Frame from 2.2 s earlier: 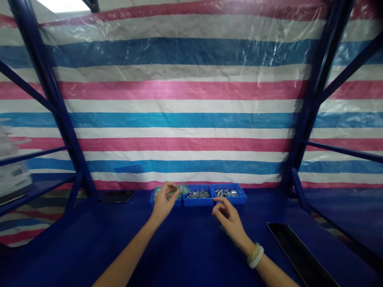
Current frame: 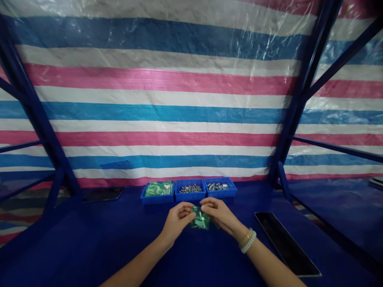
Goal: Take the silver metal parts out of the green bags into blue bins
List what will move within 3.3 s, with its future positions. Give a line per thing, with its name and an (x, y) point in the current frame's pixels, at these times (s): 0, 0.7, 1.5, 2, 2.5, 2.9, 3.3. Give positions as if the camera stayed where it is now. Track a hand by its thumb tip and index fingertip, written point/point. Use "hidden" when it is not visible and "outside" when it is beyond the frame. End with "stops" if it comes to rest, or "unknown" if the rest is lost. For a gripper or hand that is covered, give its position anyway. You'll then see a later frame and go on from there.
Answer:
small green plastic bag: (200, 219) (197, 210) (164, 185) (154, 180) (155, 188) hidden hidden
small green plastic bag: hidden hidden (217, 220) (217, 220) (217, 220) (215, 223) (197, 215)
left hand: (197, 214)/(194, 209) (188, 217)/(192, 223) (164, 178)/(166, 176) (153, 177)/(155, 176) (150, 180)/(155, 179) (177, 198)/(183, 193) (194, 217)/(190, 210)
right hand: (199, 210)/(200, 206) (209, 210)/(204, 215) (207, 198)/(206, 197) (207, 199)/(206, 199) (213, 196)/(213, 199) (215, 221)/(217, 214) (198, 214)/(202, 211)

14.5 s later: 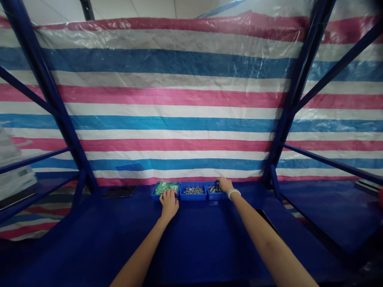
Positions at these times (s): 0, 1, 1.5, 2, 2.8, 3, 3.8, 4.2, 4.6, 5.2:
blue bin for metal cylinders: (217, 191) (223, 192) (193, 208) stops
bunch of silver metal cylinders: (215, 189) (222, 193) (190, 211) (191, 213) (191, 213) (192, 214) (195, 216) (195, 216) (193, 218) (192, 228)
left hand: (174, 200)/(177, 195) (235, 260)/(242, 247) (232, 264)/(236, 253) (232, 264)/(234, 255) (233, 263)/(236, 254) (232, 262)/(236, 254) (233, 263)/(240, 254) stops
right hand: (216, 185)/(216, 182) (225, 183)/(223, 184) (198, 202)/(197, 205) (200, 206)/(201, 212) (199, 211)/(198, 208) (205, 206)/(202, 202) (210, 213)/(202, 202) (212, 218)/(201, 203) (211, 220)/(200, 202) (212, 222)/(200, 202)

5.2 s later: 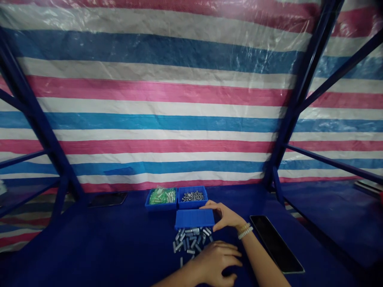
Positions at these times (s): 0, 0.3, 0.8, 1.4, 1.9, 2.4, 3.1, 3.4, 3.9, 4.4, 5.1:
blue bin for metal cylinders: (194, 219) (195, 220) (196, 213) (203, 199) (225, 189) (228, 196) (225, 194) (227, 197) stops
bunch of silver metal cylinders: (192, 240) (192, 240) (192, 240) (192, 240) (192, 240) (192, 240) (192, 240) (192, 240) (192, 240) (202, 242) (199, 232)
left hand: (238, 281)/(245, 269) (238, 280)/(245, 269) (238, 282)/(245, 269) (238, 280)/(245, 269) (238, 281)/(244, 269) (238, 280)/(244, 269) (239, 281)/(244, 268) (237, 273)/(243, 269) (179, 283)/(184, 224) (201, 277)/(203, 216) (203, 258)/(201, 210)
right hand: (214, 235)/(200, 211) (213, 235)/(200, 210) (215, 230)/(203, 205) (222, 212)/(213, 191) (242, 186)/(237, 185) (238, 189)/(241, 190) (235, 189)/(238, 185) (235, 190)/(236, 185) (210, 255)/(207, 218) (201, 265)/(200, 217) (197, 244)/(197, 213)

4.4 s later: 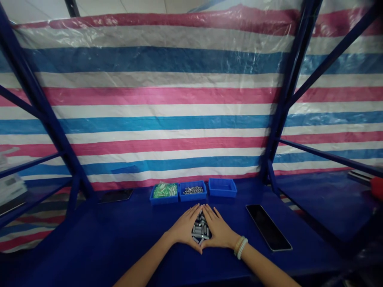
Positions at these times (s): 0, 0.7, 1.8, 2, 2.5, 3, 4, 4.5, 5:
blue bin for small silver parts: (193, 191) (193, 191) (190, 192) (190, 191) (191, 192) (195, 193) (194, 200) stops
bunch of silver metal cylinders: (200, 228) (198, 219) (196, 222) stops
bunch of small shiny silver parts: (193, 191) (193, 191) (192, 190) (192, 190) (193, 191) (195, 193) (194, 201) (195, 203) (196, 206)
left hand: (200, 257)/(202, 206) (202, 243)/(200, 202) (203, 243)/(202, 210) (203, 243)/(202, 210) (202, 238)/(201, 209) (181, 203)/(178, 205) (184, 206)/(181, 192) (184, 208)/(182, 193) (184, 210)/(182, 194)
right hand: (201, 248)/(200, 208) (197, 231)/(197, 205) (193, 181)/(192, 180) (192, 183)/(191, 180) (193, 184)/(194, 181) (200, 182)/(197, 181) (199, 191)/(199, 190) (208, 199)/(209, 190) (211, 205)/(214, 203)

